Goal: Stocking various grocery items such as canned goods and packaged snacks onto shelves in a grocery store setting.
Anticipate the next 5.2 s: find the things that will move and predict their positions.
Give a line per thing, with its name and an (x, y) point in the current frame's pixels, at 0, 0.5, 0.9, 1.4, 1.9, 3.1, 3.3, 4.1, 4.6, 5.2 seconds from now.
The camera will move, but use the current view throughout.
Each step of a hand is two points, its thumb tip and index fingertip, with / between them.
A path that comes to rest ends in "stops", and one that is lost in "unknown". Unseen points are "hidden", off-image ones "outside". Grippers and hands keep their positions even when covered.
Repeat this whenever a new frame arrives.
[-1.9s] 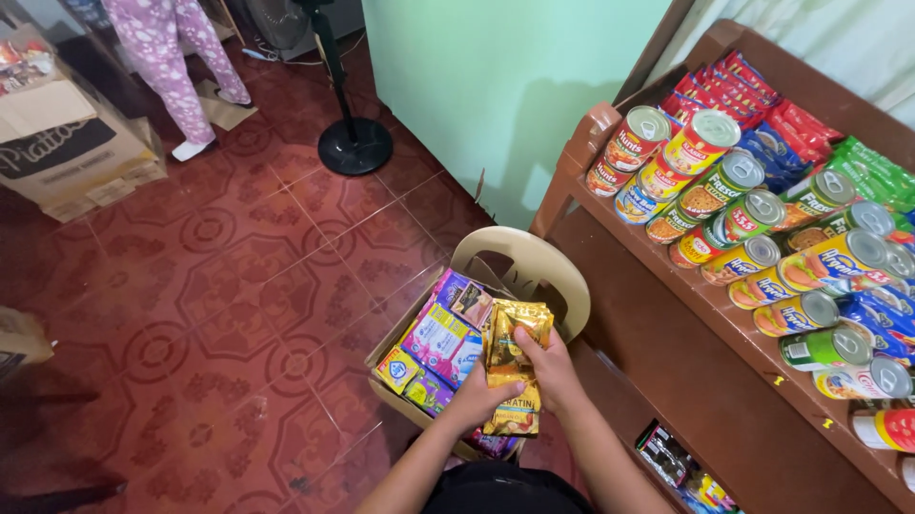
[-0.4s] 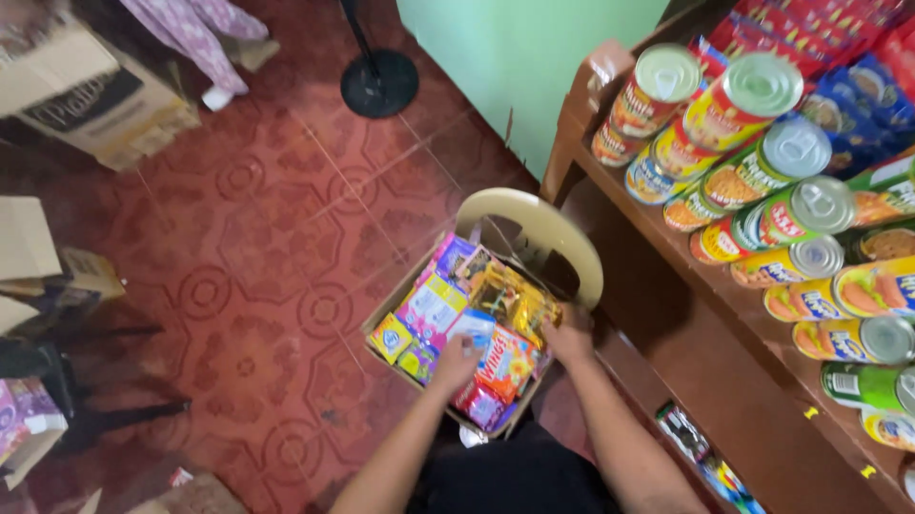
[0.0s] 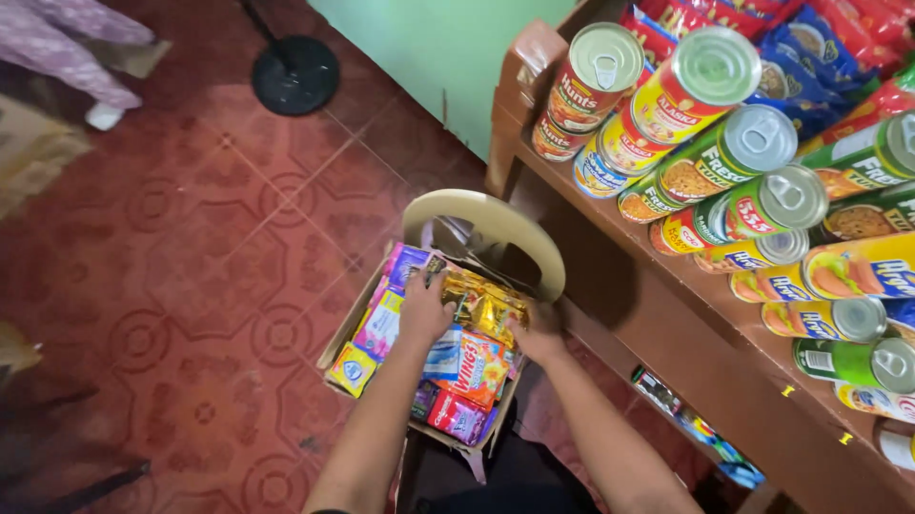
gold sachet strip: (483, 304) (482, 310) (490, 334) stops
left hand: (453, 305)/(442, 271) (454, 296)/(431, 269) (453, 342)/(442, 333) (488, 430)/(524, 410) outside outside outside outside outside (635, 474)/(643, 468)
right hand: (509, 319)/(527, 292) (512, 323)/(525, 307) (531, 365)/(530, 355) (538, 422)/(538, 386) outside outside outside outside outside/(659, 505) (645, 484)/(645, 466)

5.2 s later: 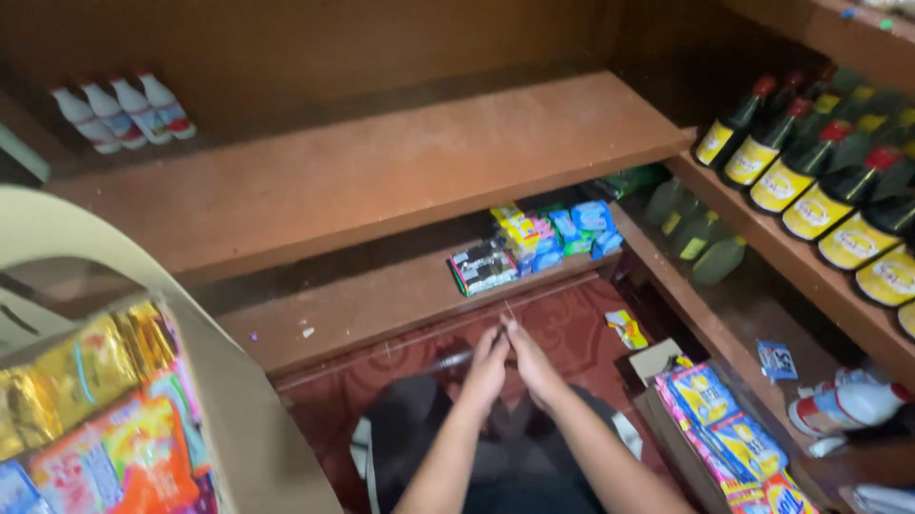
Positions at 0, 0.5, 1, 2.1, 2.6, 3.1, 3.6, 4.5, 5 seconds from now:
pink Sunsilk sachet strip with silver back: (482, 267) (482, 267) (482, 267) (487, 302) (496, 326) (525, 369) (560, 302) hidden hidden
left hand: (504, 332)/(506, 321) (470, 315)/(457, 311) (470, 305)/(466, 307) (481, 312)/(479, 311) (473, 332)/(476, 313) (505, 369)/(495, 351) (536, 278)/(518, 259) unknown
right hand: (516, 322)/(502, 316) (513, 316)/(510, 314) (512, 300)/(510, 307) (513, 310)/(513, 314) (524, 339)/(511, 314) (544, 359)/(531, 353) (613, 245)/(599, 242) unknown

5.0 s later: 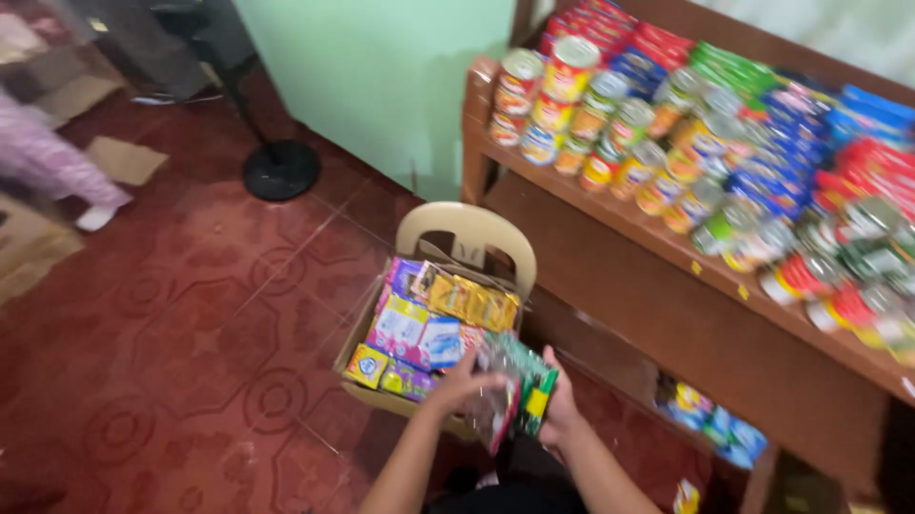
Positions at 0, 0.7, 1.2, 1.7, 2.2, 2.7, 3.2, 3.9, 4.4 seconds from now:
pink Sunsilk sachet strip with silver back: (495, 393) (507, 350) (464, 323) (483, 302) (470, 305) (443, 313) (455, 308) (429, 294) (443, 310)
green Sunsilk sachet strip: (522, 364) (495, 333) (475, 306) (479, 283) stops
green sachet pack with yellow FREE label: (539, 398) (544, 329) (514, 308) (506, 302) (498, 296) (491, 290) stops
left hand: (502, 381)/(498, 344) (499, 337)/(479, 328) (451, 330)/(435, 334) (504, 339)/(468, 313) (456, 311)/(433, 294) (437, 312)/(432, 316) (410, 304)/(414, 306) (369, 300)/(372, 299) (363, 292)/(367, 290)
right hand: (548, 346)/(497, 354) (526, 322)/(506, 331) (510, 319)/(508, 332) (495, 270)/(463, 275) (481, 262)/(453, 285) (474, 298)/(465, 305) (488, 306)/(479, 287) (499, 295)/(492, 278) (514, 311)/(483, 294)

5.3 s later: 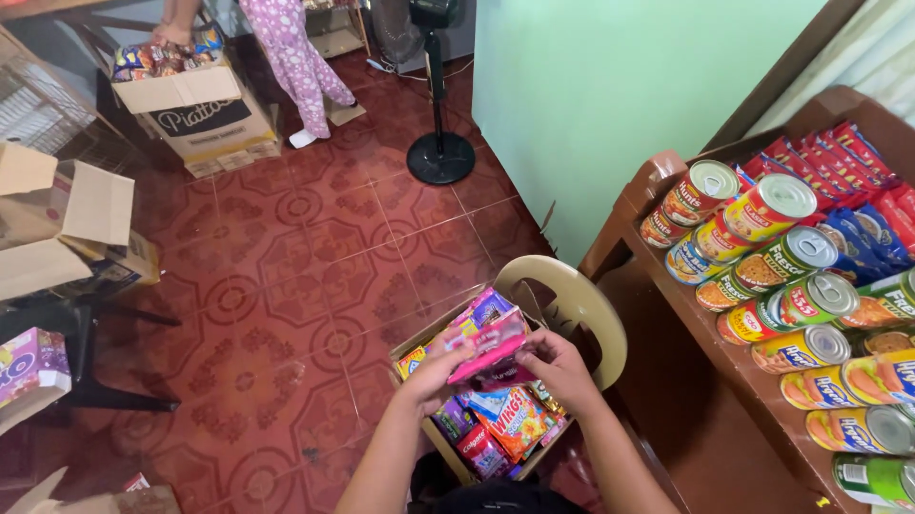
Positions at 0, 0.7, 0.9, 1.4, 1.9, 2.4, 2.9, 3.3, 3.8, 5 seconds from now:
pink Sunsilk sachet strip with silver back: (489, 351) (502, 379) (501, 389) (495, 408) (523, 398) (523, 406) (548, 440) stops
left hand: (471, 344)/(465, 330) (474, 363)/(467, 356) (475, 371)/(480, 365) (458, 396)/(458, 385) (491, 412)/(499, 397) (526, 400)/(528, 382) (577, 346)/(582, 322) (592, 329)/(586, 323) (597, 323)/(591, 315) (598, 315)/(591, 306)
right hand: (519, 356)/(519, 349) (529, 358)/(529, 359) (529, 366)/(521, 375) (517, 397)/(526, 378) (523, 436)/(528, 405) (561, 418)/(573, 399) (570, 353)/(595, 340) (588, 353)/(604, 341) (576, 337)/(578, 343) (574, 351)/(570, 353)

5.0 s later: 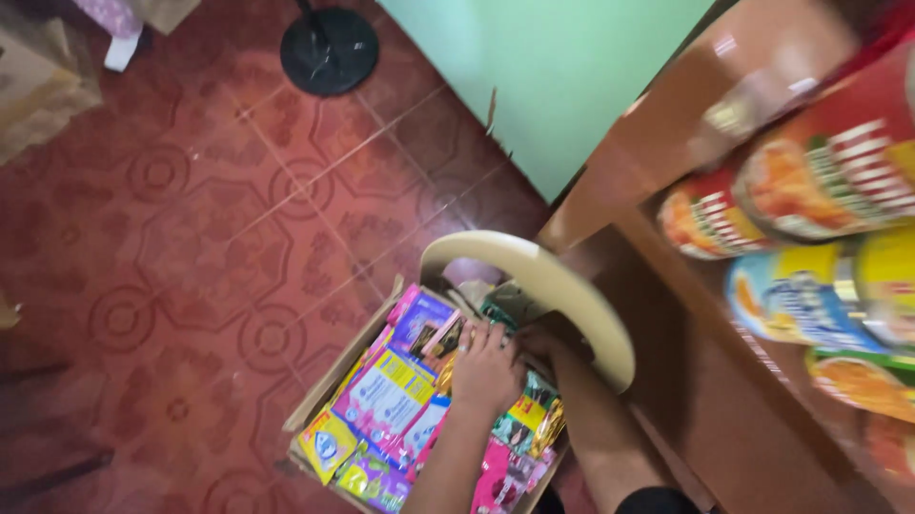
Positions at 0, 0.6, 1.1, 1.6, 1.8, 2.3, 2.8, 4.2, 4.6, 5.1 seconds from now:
green Sunsilk sachet strip: (500, 314) (543, 385) outside outside outside outside outside outside outside outside
left hand: (523, 362)/(514, 341) (522, 395)/(508, 370) outside/(491, 469) outside outside outside outside outside outside outside
right hand: (512, 345)/(509, 345) (574, 435)/(565, 424) outside outside outside unknown

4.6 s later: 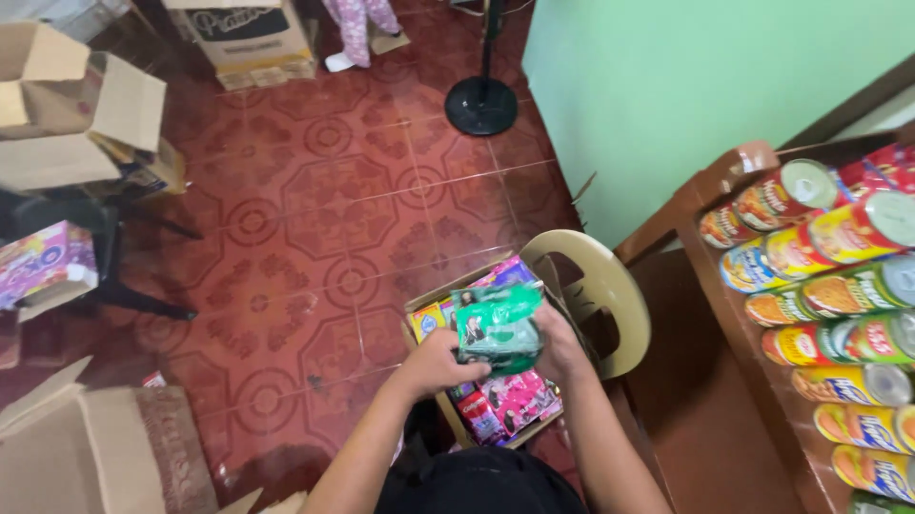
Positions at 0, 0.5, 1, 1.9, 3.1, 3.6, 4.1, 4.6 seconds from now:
green Sunsilk sachet strip: (497, 328) (535, 333) (526, 317) (491, 309) (500, 313) stops
left hand: (487, 369)/(488, 355) (509, 330)/(507, 302) (504, 294)/(506, 289) (488, 339)/(501, 318) (571, 343)/(571, 334) (622, 441)/(636, 418) outside outside
right hand: (541, 310)/(518, 297) (552, 317)/(549, 303) (545, 340)/(533, 319) (503, 353)/(504, 340) (572, 356)/(561, 338) (633, 421)/(602, 405) outside outside

